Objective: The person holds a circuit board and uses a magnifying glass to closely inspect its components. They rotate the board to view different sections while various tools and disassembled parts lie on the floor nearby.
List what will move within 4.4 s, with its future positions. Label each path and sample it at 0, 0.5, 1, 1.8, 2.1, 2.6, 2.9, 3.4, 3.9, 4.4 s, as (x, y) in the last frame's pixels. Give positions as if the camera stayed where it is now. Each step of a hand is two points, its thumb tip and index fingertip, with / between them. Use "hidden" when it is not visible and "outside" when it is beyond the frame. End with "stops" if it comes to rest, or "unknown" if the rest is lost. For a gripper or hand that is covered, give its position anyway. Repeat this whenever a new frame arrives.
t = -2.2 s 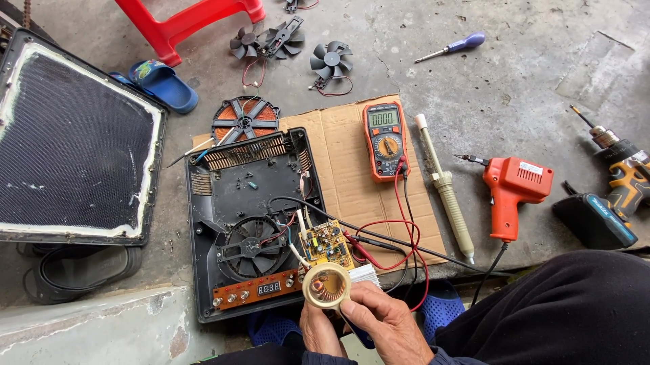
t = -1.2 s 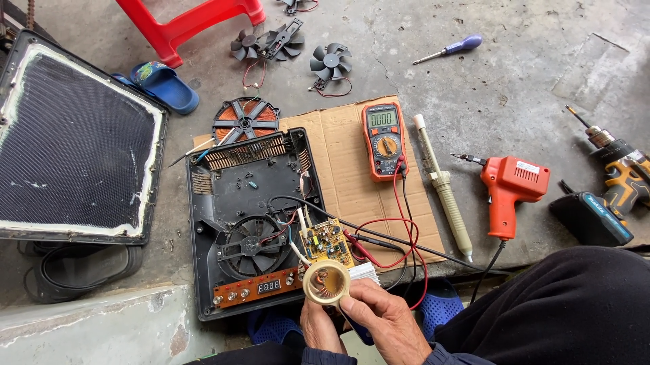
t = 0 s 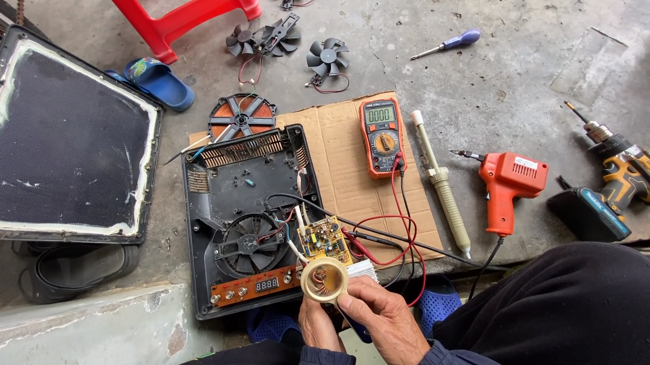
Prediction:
circuit board with heatsink: (332, 257) (333, 256) (332, 255) (332, 254) (333, 254) (333, 254) (335, 272) (336, 274) (334, 272) (333, 270)
magnifying glass with blue handle: (325, 281) (325, 280) (324, 280) (326, 277) (327, 277) (327, 277) (364, 248) (394, 235) (379, 241) (380, 239)
left hand: (314, 282)/(331, 276) (314, 282)/(330, 277) (314, 285)/(328, 277) (310, 281)/(329, 271) (311, 280)/(329, 271) (310, 279)/(328, 271) (307, 275)/(318, 272) (305, 279)/(308, 276) (302, 277)/(305, 272) (309, 275)/(308, 268)
right hand: (341, 300)/(328, 296) (342, 300)/(329, 297) (341, 299)/(328, 296) (342, 297)/(328, 293) (343, 297)/(328, 291) (342, 297)/(328, 293) (370, 274)/(358, 276) (386, 261)/(386, 259) (369, 267)/(371, 258) (371, 267)/(376, 261)

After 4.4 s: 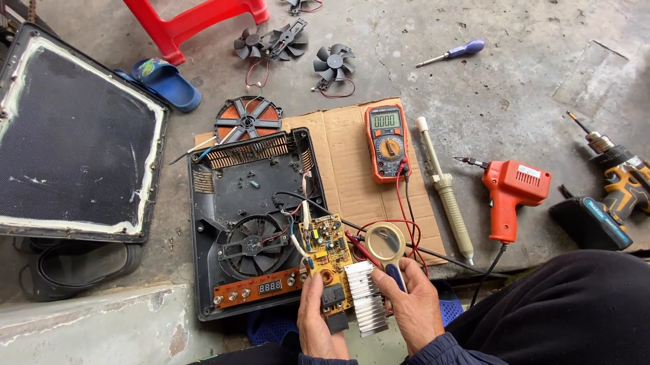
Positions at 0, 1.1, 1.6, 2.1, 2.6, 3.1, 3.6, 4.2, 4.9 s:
left hand: (314, 278)/(311, 271) (353, 285)/(335, 264) (364, 287)/(353, 271) (367, 290)/(362, 280) (368, 290)/(363, 286) (317, 281)/(305, 265) (317, 282)/(317, 267) (318, 282)/(318, 268) (325, 281)/(320, 268)
right hand: (375, 271)/(380, 266) (363, 262)/(355, 254) (363, 262)/(362, 251) (369, 259)/(368, 250) (369, 260)/(367, 250) (367, 262)/(364, 250) stops

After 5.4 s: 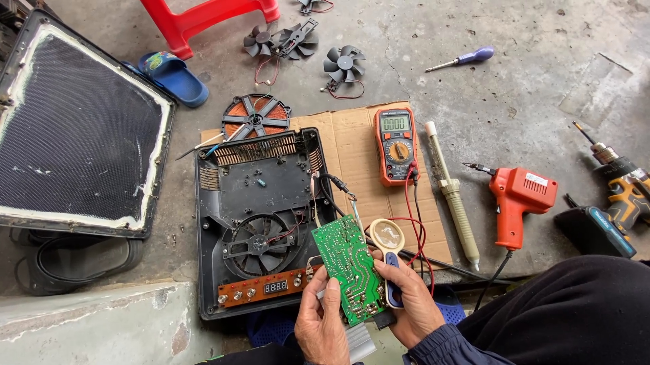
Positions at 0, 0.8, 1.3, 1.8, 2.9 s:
left hand: (333, 283)/(327, 268) (337, 283)/(327, 270) (336, 284)/(327, 270) (350, 285)/(327, 268) (352, 284)/(327, 267)

